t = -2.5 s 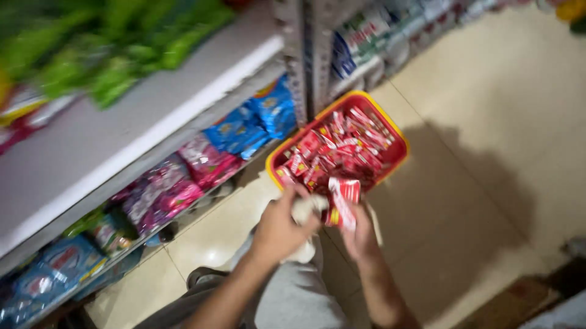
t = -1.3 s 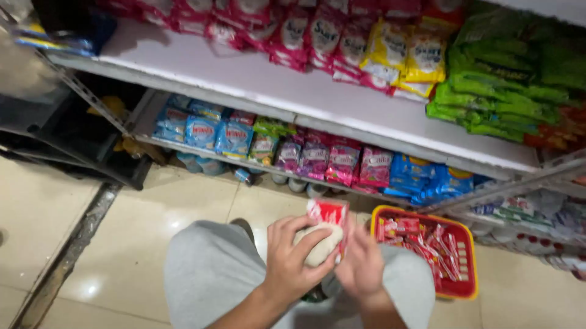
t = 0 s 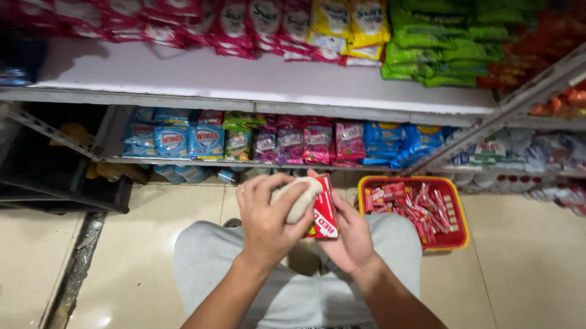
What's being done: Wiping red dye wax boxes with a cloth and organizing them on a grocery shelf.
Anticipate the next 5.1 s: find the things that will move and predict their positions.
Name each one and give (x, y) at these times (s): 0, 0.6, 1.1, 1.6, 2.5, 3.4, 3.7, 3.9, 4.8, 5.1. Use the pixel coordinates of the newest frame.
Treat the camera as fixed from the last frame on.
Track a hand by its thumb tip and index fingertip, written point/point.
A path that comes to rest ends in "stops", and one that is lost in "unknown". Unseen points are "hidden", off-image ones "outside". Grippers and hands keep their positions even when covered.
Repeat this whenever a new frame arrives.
off-white cloth: (297, 198) (304, 219) (337, 217) (340, 228) (314, 201) (323, 224) (336, 239) (328, 251) (298, 181) (305, 169)
red dye wax box: (321, 210) (315, 197) (334, 176) (336, 187) (329, 229) (328, 214) (321, 208) (312, 216) (311, 173) (323, 179)
left hand: (314, 205)/(309, 186) (313, 224)/(308, 201) (347, 231)/(346, 207) (350, 235)/(349, 214) (334, 213)/(330, 192) (334, 230)/(330, 204) (340, 248)/(339, 227) (335, 259)/(332, 241) (311, 185)/(303, 167) (320, 173)/(316, 155)
right hand: (334, 193)/(311, 171) (337, 182)/(306, 164) (358, 175)/(330, 150) (363, 188)/(337, 183) (338, 200)/(320, 180) (344, 206)/(324, 191) (337, 207)/(317, 197) (327, 213)/(311, 213) (331, 161)/(308, 140) (345, 158)/(318, 150)

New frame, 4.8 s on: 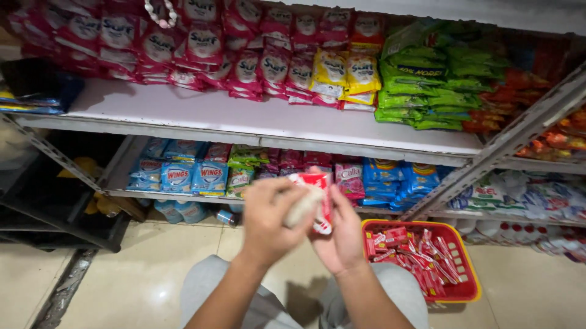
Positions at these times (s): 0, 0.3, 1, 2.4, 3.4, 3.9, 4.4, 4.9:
off-white cloth: (303, 207) (309, 195) (322, 231) (320, 209) (329, 232) (316, 205) (320, 214) (330, 238)
red dye wax box: (315, 199) (326, 207) (324, 202) (335, 226) (341, 229) (331, 227) (334, 235) (326, 207)
left hand: (316, 211)/(308, 193) (324, 200)/(320, 182) (329, 234)/(330, 216) (336, 223)/(335, 202) (337, 237)/(337, 221) (331, 212)/(327, 194) (334, 226)/(332, 206) (341, 248)/(340, 227)
right hand: (334, 188)/(312, 168) (347, 186)/(321, 179) (347, 193)/(321, 190) (354, 204)/(329, 197) (362, 213)/(331, 199) (351, 208)/(327, 199) (349, 205)/(322, 201) (353, 209)/(327, 201)

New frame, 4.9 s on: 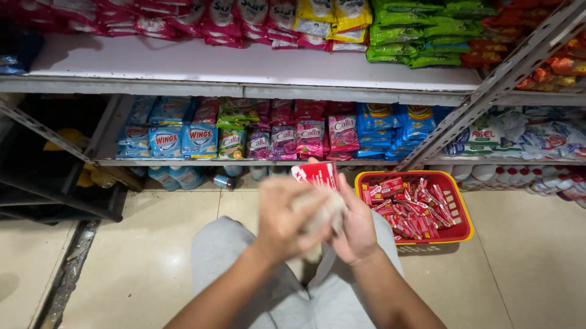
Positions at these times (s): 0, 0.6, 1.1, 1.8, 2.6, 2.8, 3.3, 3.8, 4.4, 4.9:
off-white cloth: (320, 212) (333, 235) (334, 235) (289, 192) (322, 219) (299, 187) (314, 194) (309, 191) (324, 215) (315, 198)
red dye wax box: (317, 179) (326, 188) (329, 188) (321, 202) (316, 186) (321, 207) (332, 210) (334, 201) (333, 181) (323, 178)
left hand: (332, 222)/(330, 200) (346, 247)/(346, 219) (348, 240)/(346, 216) (309, 195)/(302, 176) (332, 222)/(330, 202) (315, 191)/(310, 173) (332, 198)/(326, 181) (324, 195)/(315, 177) (338, 223)/(333, 198) (331, 206)/(322, 186)
right hand: (345, 180)/(318, 172) (333, 169)/(314, 154) (342, 170)/(330, 155) (329, 191)/(320, 159) (346, 179)/(321, 160) (343, 182)/(318, 165) (363, 179)/(331, 163) (370, 181)/(338, 157) (372, 186)/(337, 148) (363, 194)/(331, 155)

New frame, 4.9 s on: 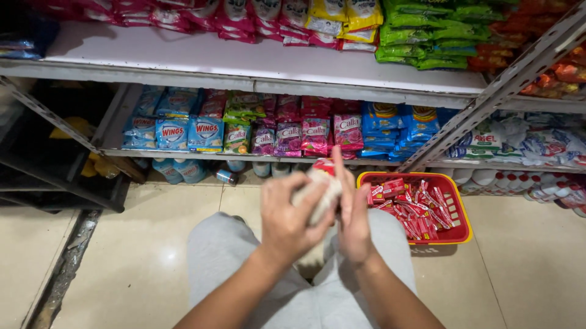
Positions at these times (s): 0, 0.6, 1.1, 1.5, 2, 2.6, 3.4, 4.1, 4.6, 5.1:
off-white cloth: (317, 194) (308, 190) (313, 184) (311, 199) (319, 198) (330, 209) (317, 195) (310, 188) (299, 229) (295, 222)
red dye wax box: (326, 174) (333, 207) (331, 204) (331, 183) (333, 178) (324, 178) (321, 170) (334, 168) (337, 188) (320, 177)
left hand: (333, 202)/(325, 182) (321, 202)/(320, 178) (323, 192)/(323, 173) (324, 208)/(323, 190) (329, 211)/(323, 191) (342, 224)/(345, 201) (338, 213)/(342, 201) (314, 209)/(319, 198) (310, 224)/(306, 164) (301, 216)/(304, 151)
right hand: (366, 190)/(334, 152) (318, 249)/(340, 159) (311, 243)/(334, 162) (319, 207)/(336, 151) (334, 177)/(335, 154) (359, 158)/(322, 152) (344, 165)/(315, 165) (358, 163)/(328, 161) (357, 162)/(333, 171) (358, 181)/(343, 143)

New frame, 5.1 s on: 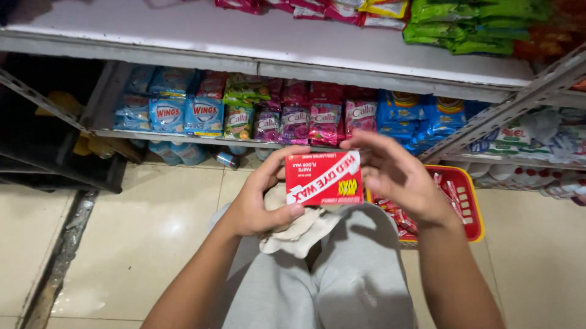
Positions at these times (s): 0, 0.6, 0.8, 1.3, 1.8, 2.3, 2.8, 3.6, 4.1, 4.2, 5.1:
off-white cloth: (295, 225) (303, 217) (303, 206) (305, 176) (323, 130) (364, 24) (391, 63) (475, 202) (438, 203) (437, 192) (323, 140)
red dye wax box: (323, 178) (348, 147) outside outside outside outside outside hidden hidden hidden hidden
red dye wax box: hidden hidden hidden hidden hidden hidden hidden hidden (438, 199) (453, 201) (332, 153)
left hand: (302, 218)/(305, 146) (292, 183)/(299, 123) (306, 179)/(312, 123) (309, 170)/(318, 134) (311, 148)/(317, 140) outside (427, 6)/(401, 16) (491, 185)/(481, 184) (450, 186)/(442, 190) (456, 163)/(441, 175) (335, 149)/(328, 135)
right hand: (364, 182)/(349, 138) (375, 184)/(387, 161) (469, 66)/(525, 16) outside outside outside outside (469, 199)/(465, 199) (445, 206)/(460, 200) (442, 205)/(465, 201) (354, 139)/(328, 134)

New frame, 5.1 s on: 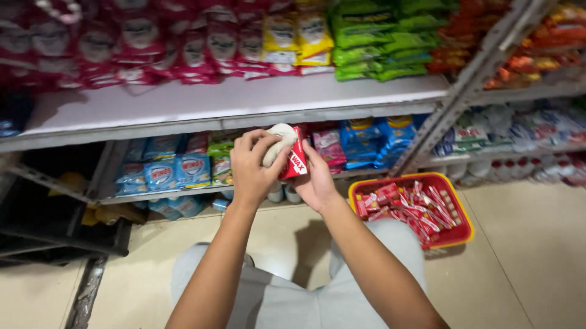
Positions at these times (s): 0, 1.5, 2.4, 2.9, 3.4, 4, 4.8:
off-white cloth: (278, 143) (278, 155) (269, 174) (269, 171) (261, 164) (273, 171) (268, 164)
red dye wax box: (294, 157) (298, 166) (275, 153) (277, 156) (280, 166) (289, 161) (285, 157)
left hand: (289, 150)/(281, 139) (280, 158)/(275, 136) (272, 168)/(265, 153) (274, 165)/(264, 149) (264, 160)/(252, 139) (274, 168)/(268, 150) (273, 168)/(266, 146)
right hand: (308, 142)/(288, 143) (302, 148)/(283, 148) (285, 160)/(278, 146) (287, 153)/(276, 135) (291, 159)/(280, 144) (299, 153)/(288, 139) (280, 154)/(280, 135)

